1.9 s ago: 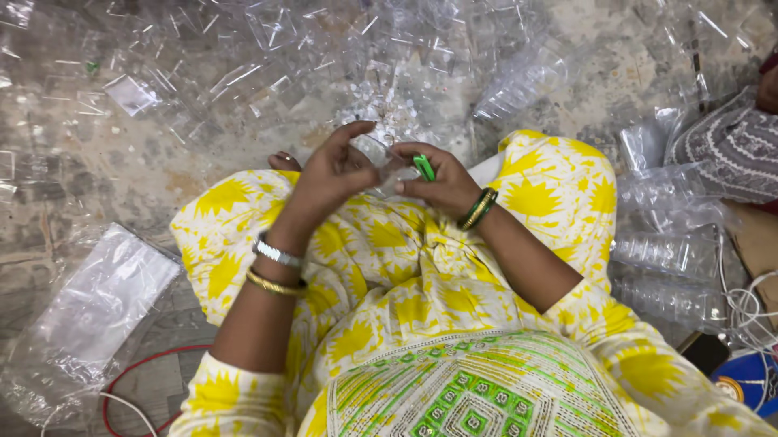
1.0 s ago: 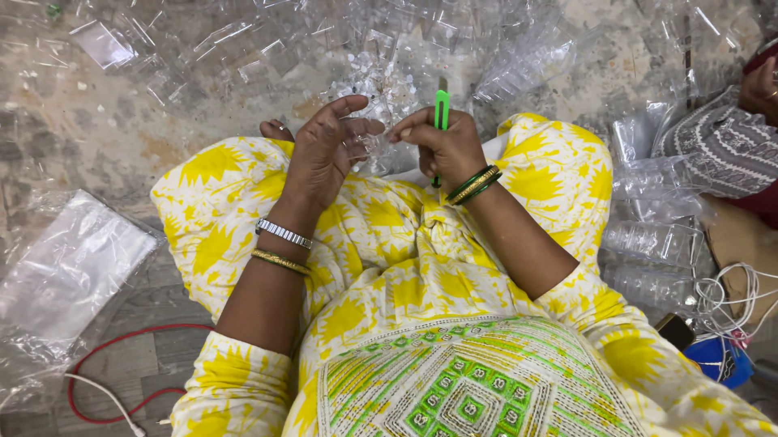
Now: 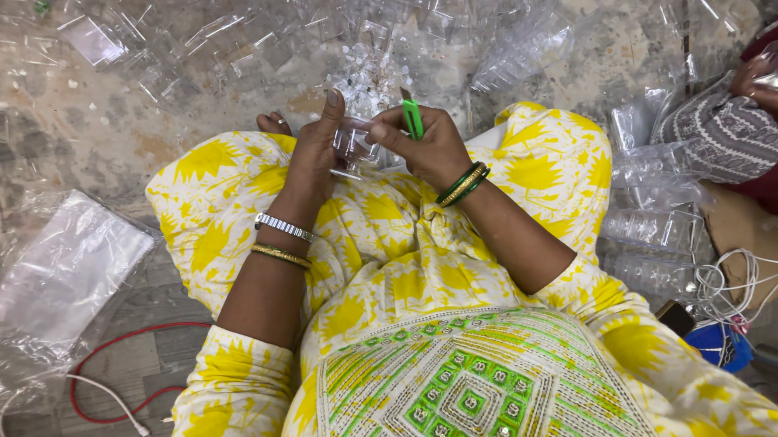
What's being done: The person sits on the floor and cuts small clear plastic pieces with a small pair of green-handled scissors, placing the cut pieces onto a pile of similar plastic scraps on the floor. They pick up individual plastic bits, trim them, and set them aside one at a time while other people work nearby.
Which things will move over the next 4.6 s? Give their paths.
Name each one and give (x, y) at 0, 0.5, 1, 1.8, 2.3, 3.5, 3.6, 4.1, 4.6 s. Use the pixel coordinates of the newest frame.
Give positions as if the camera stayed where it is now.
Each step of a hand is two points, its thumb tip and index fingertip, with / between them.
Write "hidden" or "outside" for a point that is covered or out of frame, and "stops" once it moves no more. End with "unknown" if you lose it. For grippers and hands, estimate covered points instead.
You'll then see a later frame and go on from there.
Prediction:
green utility cutter: (412, 118) (399, 120) (407, 130) (439, 104) (418, 102) (372, 157) (375, 156) (402, 135) (445, 131)
small clear plastic piece: hidden hidden hidden hidden (158, 30) (318, 147) (330, 155) (355, 146) (341, 142)
left hand: (327, 91)/(364, 129) (350, 107)/(351, 137) (375, 136)/(359, 121) outside (204, 66)/(125, 18) (331, 152)/(300, 123) (335, 156)/(311, 127) (353, 182)/(329, 133) (304, 129)/(326, 134)
right hand: (381, 132)/(375, 131) (379, 146)/(367, 139) (382, 144)/(374, 131) (413, 108)/(408, 101) (396, 115)/(392, 106) (351, 174)/(354, 135) (351, 171)/(353, 137) (380, 143)/(375, 137) (418, 126)/(407, 126)

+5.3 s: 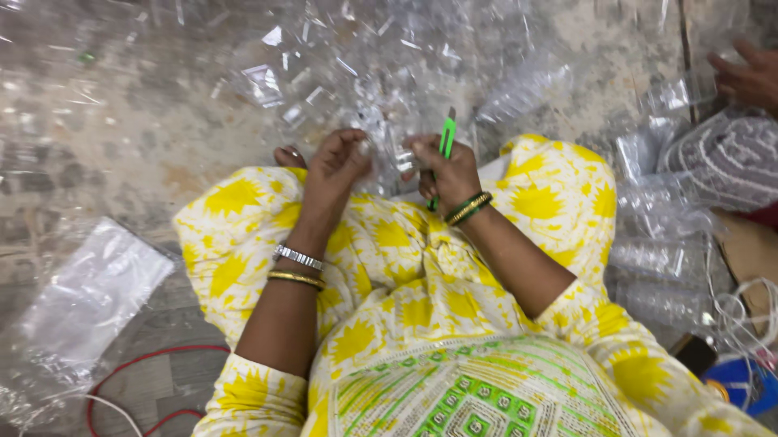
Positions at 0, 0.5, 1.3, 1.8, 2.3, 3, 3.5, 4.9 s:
green utility cutter: (446, 144) (433, 148) (426, 176) (395, 193) (411, 197) (589, 104) (386, 120) (419, 172)
small clear plastic piece: (387, 158) (379, 169) (362, 167) (360, 190) (370, 201) hidden hidden hidden
small clear plastic piece: hidden hidden hidden hidden hidden hidden (358, 149) (375, 187)
left hand: (367, 154)/(361, 138) (355, 162)/(359, 162) (331, 164)/(349, 143) (350, 181)/(347, 175) (340, 186)/(351, 198) (373, 205)/(366, 201) (377, 201)/(378, 203) (352, 141)/(388, 169)
right hand: (419, 146)/(408, 146) (406, 149)/(398, 160) (384, 193)/(391, 183) (379, 195)/(375, 182) (396, 197)/(392, 188) (558, 91)/(566, 101) (364, 142)/(367, 132) (423, 175)/(428, 194)

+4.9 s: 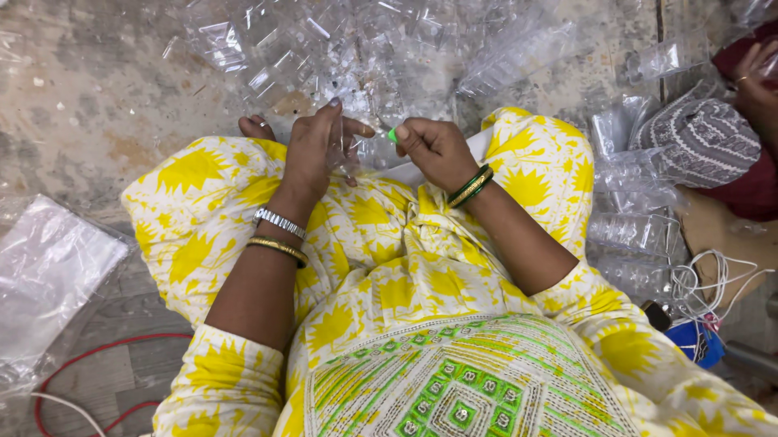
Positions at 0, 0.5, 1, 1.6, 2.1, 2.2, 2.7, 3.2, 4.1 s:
green utility cutter: (393, 135) (402, 130) (419, 131) (439, 115) (431, 113) (432, 113) (440, 91) (385, 132) (366, 136)
small clear plastic piece: (350, 148) (366, 134) (365, 135) (363, 130) (368, 116) (365, 113) (345, 130) (337, 136) (324, 123)
left hand: (328, 101)/(363, 131) (344, 105)/(365, 113) (342, 115)/(363, 111) (332, 95)/(387, 119) (357, 129)/(363, 88) (369, 140)/(370, 92) (324, 110)/(362, 102) (310, 93)/(340, 98) (292, 94)/(298, 82)
right hand: (396, 137)/(401, 156) (378, 140)/(379, 126) (392, 132)/(391, 131) (403, 118)/(403, 115) (395, 124)/(393, 119) (395, 125)/(392, 120) (447, 82)/(427, 90) (390, 131)/(397, 140) (354, 148)/(356, 148)

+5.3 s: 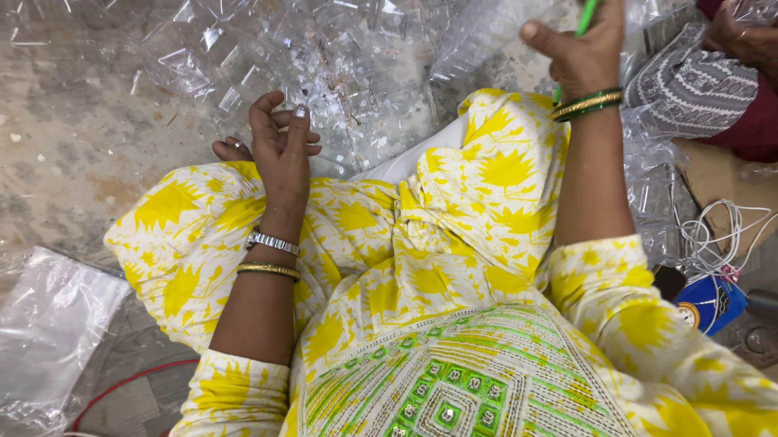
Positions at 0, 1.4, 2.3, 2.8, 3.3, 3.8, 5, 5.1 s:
green utility cutter: (585, 22) hidden (479, 4) (417, 49) (395, 79) (359, 84) (351, 81) (345, 88)
small clear plastic piece: hidden hidden hidden (376, 54) (319, 106) (318, 122) (313, 113) (309, 115)
nested stack of clear plastic pieces: (474, 36) hidden outside (532, 16) stops
left hand: (302, 114)/(282, 96) (310, 111)/(291, 95) (315, 102)/(298, 88) (324, 100)/(316, 96) (287, 86)/(311, 90) (289, 91)/(318, 110) (280, 85)/(302, 98) (275, 86)/(297, 96)

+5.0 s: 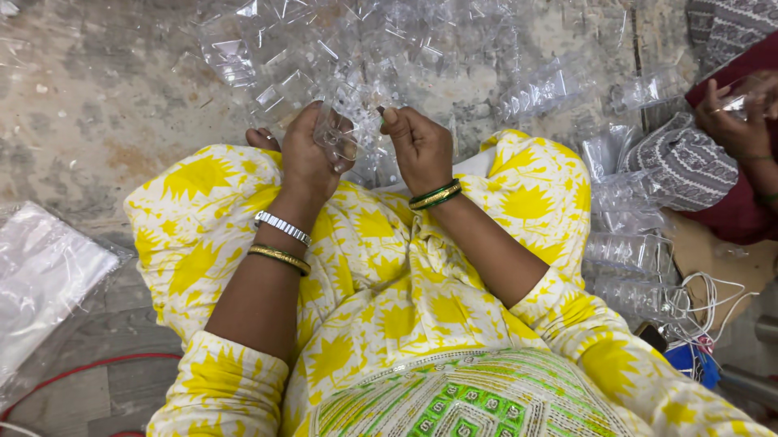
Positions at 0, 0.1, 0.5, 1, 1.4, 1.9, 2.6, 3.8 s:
green utility cutter: (382, 112) (375, 117) (409, 121) (389, 124) (339, 179) (394, 139) (397, 76) (402, 104)
left hand: (312, 104)/(330, 119) (307, 103)/(326, 117) (318, 106)/(328, 102) (310, 99)/(327, 117) (292, 103)/(317, 109) (313, 102)/(320, 104) (323, 97)/(306, 91) (315, 103)/(330, 112)
right hand: (388, 113)/(387, 129) (380, 122)/(379, 135) (384, 119)/(387, 127) (394, 115)/(385, 134) (355, 172)/(352, 175) (368, 137)/(369, 122) (409, 76)/(399, 56) (405, 95)/(385, 104)

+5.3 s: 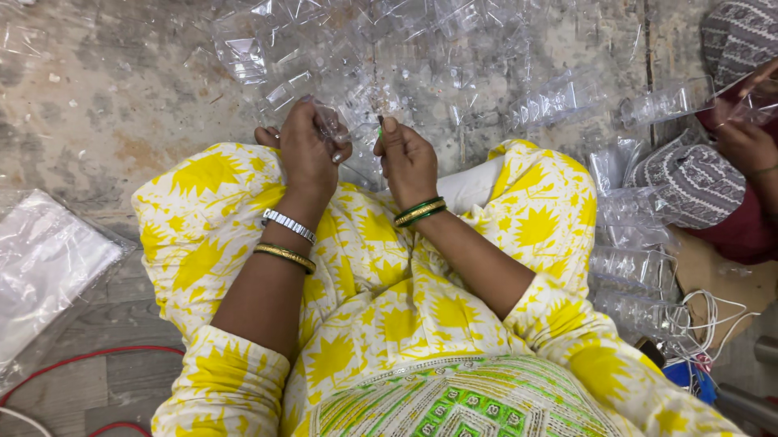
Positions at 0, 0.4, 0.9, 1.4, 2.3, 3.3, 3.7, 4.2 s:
green utility cutter: (382, 127) (377, 162) (421, 124) (428, 133) (417, 125) (350, 177) (420, 124) (482, 92)
small clear plastic piece: (329, 126) (329, 126) (372, 140) (332, 140) (339, 132) (325, 131) (396, 123) hidden
left hand: (304, 99)/(320, 118) (305, 102)/(317, 113) (348, 118)/(360, 115) (317, 109)/(320, 121) (323, 112)/(329, 113) (300, 107)/(310, 105) (310, 95)/(329, 104) (317, 96)/(316, 100)
right hand: (389, 121)/(378, 150) (382, 130)/(369, 153) (397, 122)/(398, 122) (394, 130)/(401, 146) (399, 115)/(396, 136) (351, 171)/(355, 173) (404, 127)/(405, 106) (478, 102)/(486, 91)

